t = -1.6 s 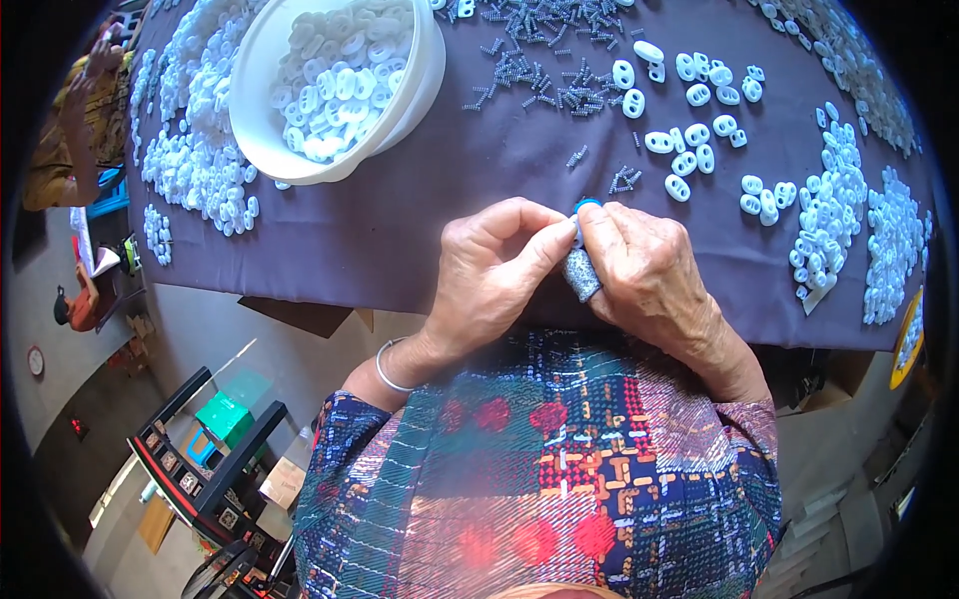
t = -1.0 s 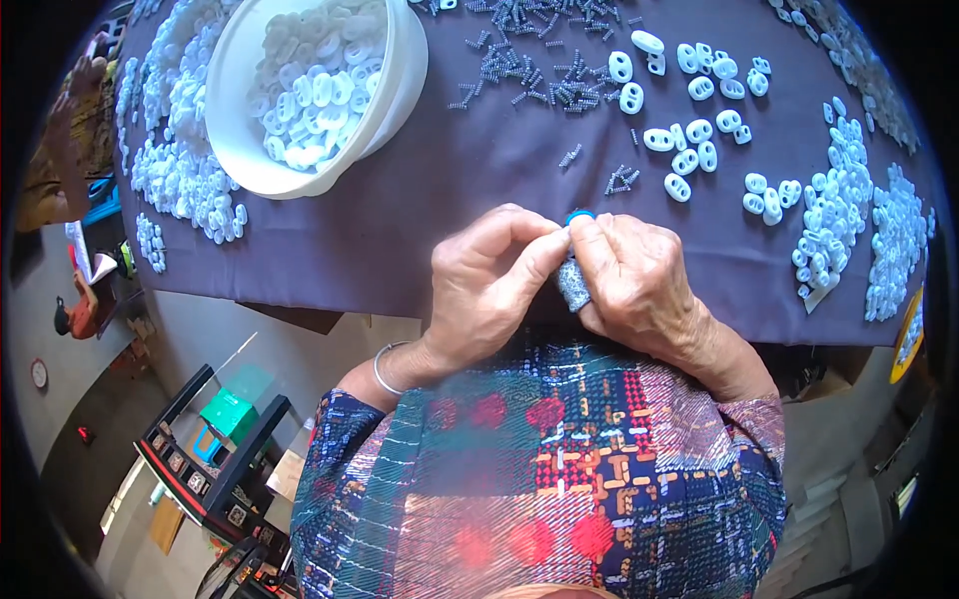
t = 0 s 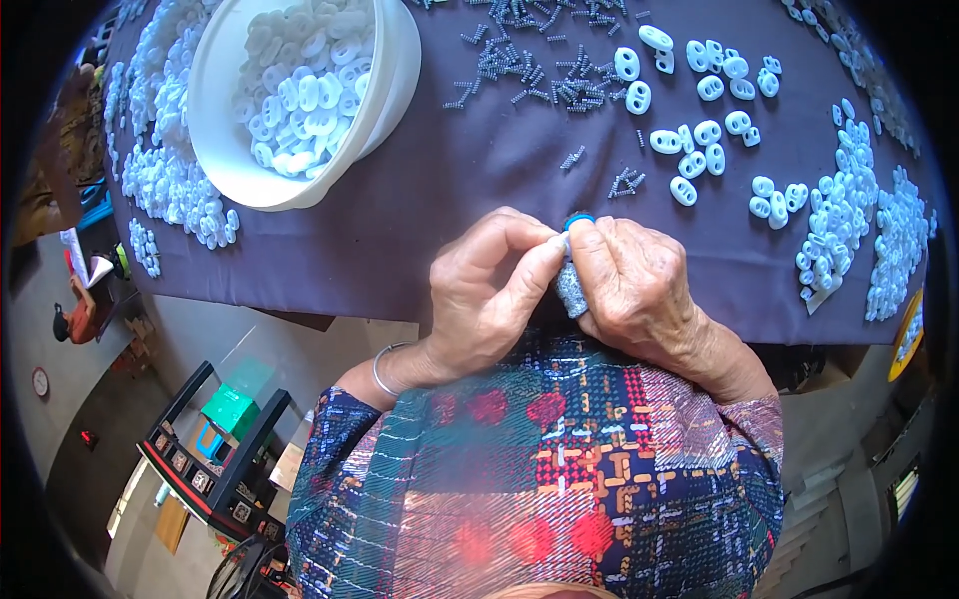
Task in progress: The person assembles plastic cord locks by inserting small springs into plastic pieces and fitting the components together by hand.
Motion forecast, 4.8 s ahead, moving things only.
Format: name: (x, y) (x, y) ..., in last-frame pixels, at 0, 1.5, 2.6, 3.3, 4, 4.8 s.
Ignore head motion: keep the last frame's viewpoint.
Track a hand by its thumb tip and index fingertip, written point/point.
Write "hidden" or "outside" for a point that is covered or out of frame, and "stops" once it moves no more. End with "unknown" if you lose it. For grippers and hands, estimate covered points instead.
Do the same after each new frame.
white oval plastic cord lock: (565, 243) (560, 229) (220, 113) hidden hidden hidden
left hand: (558, 251)/(551, 247) (551, 236)/(554, 235) (221, 129)/(213, 127) (590, 238)/(587, 231) (595, 244)/(587, 244) (555, 335)/(551, 325)
right hand: (584, 266)/(581, 240) (578, 250)/(577, 232) (652, 244)/(614, 214) (600, 334)/(583, 192) (600, 317)/(598, 217) (598, 384)/(596, 348)

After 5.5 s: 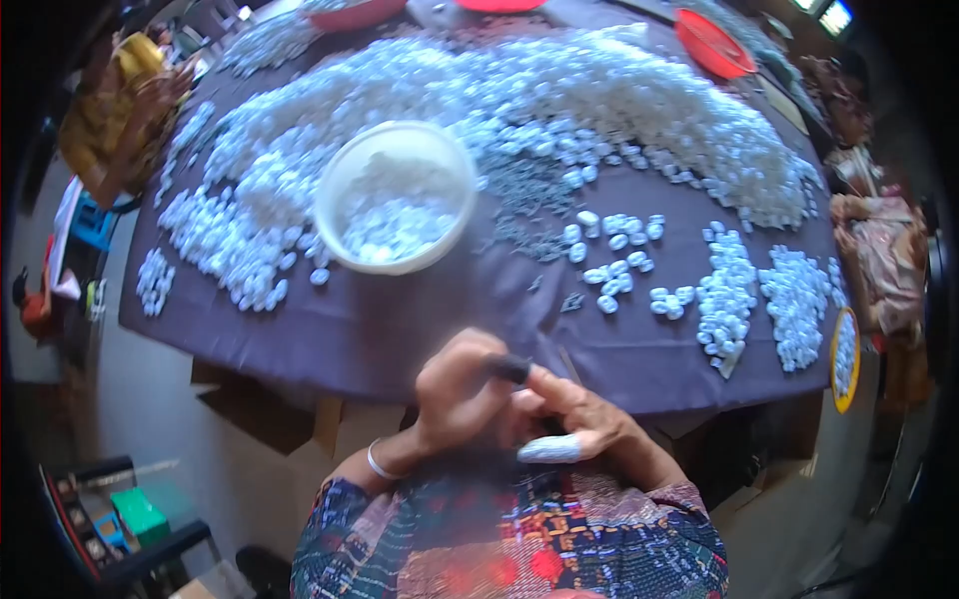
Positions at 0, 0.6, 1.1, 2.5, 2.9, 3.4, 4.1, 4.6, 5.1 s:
white oval cord lock housing: (605, 273) (605, 273) (605, 273) (605, 273) hidden hidden hidden (565, 317) hidden
left hand: (507, 375)/(507, 368) (526, 378)/(505, 356) (533, 349)/(531, 342) (537, 334)/(533, 326) (548, 322)/(541, 314) (551, 313)/(545, 305) (557, 321)/(561, 320) (556, 319)/(556, 316) (524, 301)/(524, 286)
right hand: (530, 461)/(490, 363) (501, 452)/(502, 332) (524, 430)/(520, 323) (623, 291)/(621, 269) (614, 281)/(617, 262) (609, 306)/(608, 287) (569, 336)/(578, 326) (567, 338)/(572, 320) (590, 337)/(597, 318)

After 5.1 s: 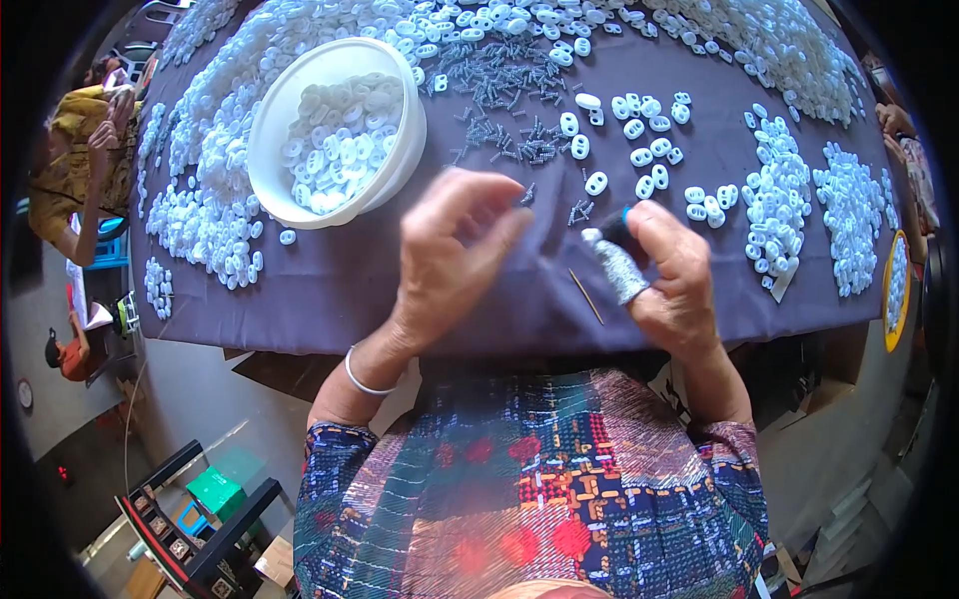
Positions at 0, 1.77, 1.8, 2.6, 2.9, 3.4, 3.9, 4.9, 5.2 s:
small white cord lock plunger: (590, 235) (597, 241) (596, 239) (590, 234) (577, 236) (571, 239) (560, 223) (536, 217) (532, 216)
left hand: (518, 218)/(514, 199) (511, 214)/(502, 207) (508, 215)/(500, 208) (503, 218)/(503, 209) (501, 219)/(500, 215) (507, 232)/(502, 222) stops
right hand: (608, 255)/(614, 232) (625, 260)/(618, 238) (625, 260)/(618, 238) (608, 257)/(614, 232) (595, 257)/(602, 232) (594, 259)/(598, 232) (575, 246)/(574, 222) (555, 234)/(553, 215) (552, 232)/(556, 215)

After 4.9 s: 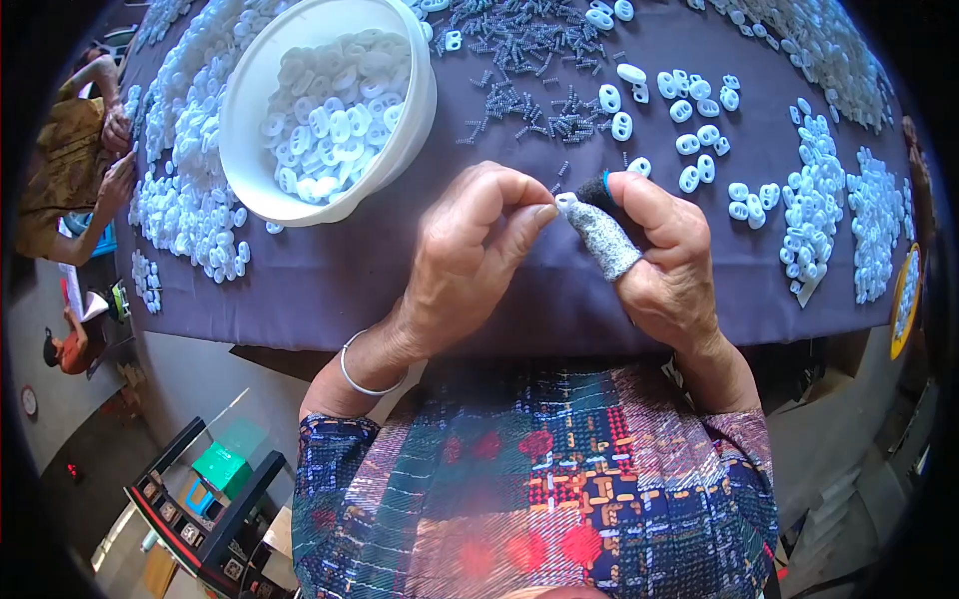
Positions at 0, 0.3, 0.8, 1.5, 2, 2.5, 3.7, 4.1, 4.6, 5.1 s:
white oval cord lock housing: hidden hidden hidden hidden hidden hidden (576, 222) (514, 227) (537, 222) (530, 235)
small white cord lock plunger: (566, 201) (563, 200) (572, 191) (565, 204) (572, 189) (568, 212) (679, 209) (664, 222) (643, 231) (622, 236)
small metal spring: (556, 205) (555, 205) (555, 201) (558, 214) (556, 197) (557, 220) (661, 210) (646, 226) (623, 238) (605, 242)
left hand: (541, 209)/(534, 201) (543, 210)/(535, 202) (535, 190)/(538, 190) (555, 217)/(536, 218) (530, 187)/(530, 194) (562, 225)/(539, 222) (561, 216)/(550, 200) (488, 214)/(468, 203) (533, 226)/(522, 216) (494, 231)/(478, 217)
right hand: (587, 221)/(587, 199) (585, 219)/(591, 200) (582, 207)/(576, 201) (579, 218)/(573, 221) (581, 203)/(577, 209) (583, 230)/(580, 234) (683, 221)/(677, 216) (672, 236)/(667, 227) (646, 263)/(641, 234) (624, 256)/(624, 236)

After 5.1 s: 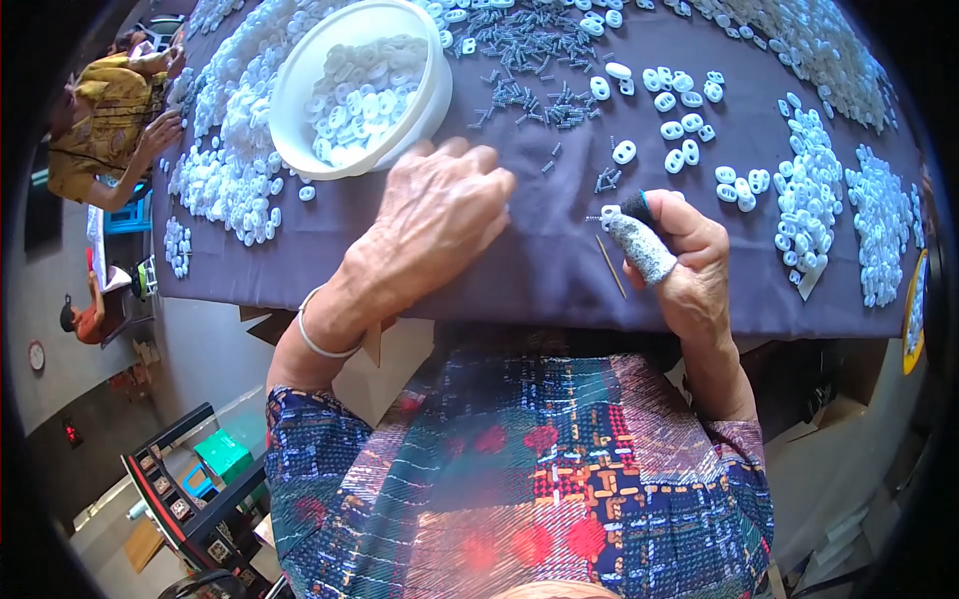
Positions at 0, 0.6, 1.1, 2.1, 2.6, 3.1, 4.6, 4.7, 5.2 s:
white oval cord lock housing: (528, 214) (518, 226) (541, 235) (545, 240) (544, 239) (541, 244) (547, 233) (549, 237) (546, 243)
small white cord lock plunger: (610, 213) (604, 216) (578, 223) (562, 231) (558, 232) (555, 237) (548, 222) (548, 226) hidden
small metal spring: (593, 219) (586, 223) (561, 231) hidden hidden hidden hidden hidden hidden
left hand: (497, 214)/(484, 200) (514, 226)/(511, 213) (526, 229)/(533, 218) (533, 236)/(539, 230) (536, 239)/(538, 229) (539, 244)/(538, 232) (525, 227)/(533, 227) (532, 232)/(538, 231) (535, 241)/(540, 239)
right hand: (612, 231)/(612, 214) (605, 239)/(605, 221) (584, 244)/(579, 228) (577, 246)/(580, 240) (578, 246)/(580, 235) (590, 260)/(580, 247) (555, 260)/(572, 233) (554, 264)/(571, 236) (562, 265)/(564, 242)

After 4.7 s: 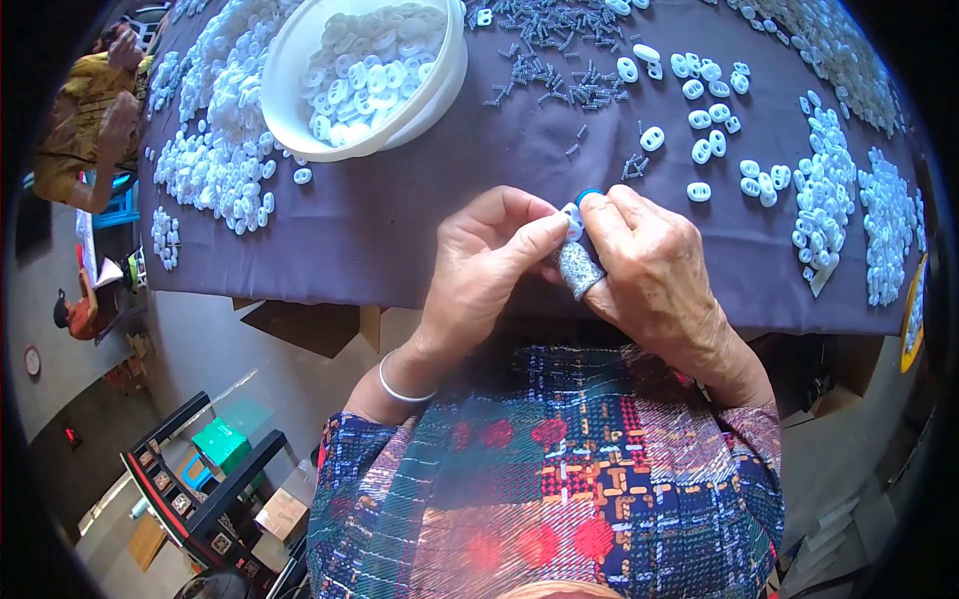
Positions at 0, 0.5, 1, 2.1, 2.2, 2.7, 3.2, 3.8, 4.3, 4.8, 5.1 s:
white oval cord lock housing: (572, 223) (568, 229) (566, 236) (537, 240) (490, 236) hidden hidden hidden hidden hidden hidden
white oval plastic cord lock: (731, 124) (731, 124) (731, 124) (731, 124) (731, 124) hidden hidden (608, 221) (600, 198) (604, 205) (678, 209)
left hand: (556, 218)/(560, 216) (559, 228)/(562, 224) (556, 234)/(559, 231) (520, 240)/(526, 243) (460, 220)/(469, 226) (317, 88)/(295, 70) (567, 231)/(572, 209) (599, 230)/(609, 228) (589, 205)/(602, 206) (594, 210)/(599, 203) (602, 174)/(599, 155)
right hand: (575, 251)/(594, 223) (582, 252)/(586, 228) (577, 260)/(587, 248) (560, 277)/(572, 245) (609, 248)/(626, 223) (745, 139)/(739, 111) (734, 167)/(736, 142) (620, 227)/(623, 207) (619, 212)/(620, 192) (617, 225)/(615, 203) (698, 226)/(701, 202)

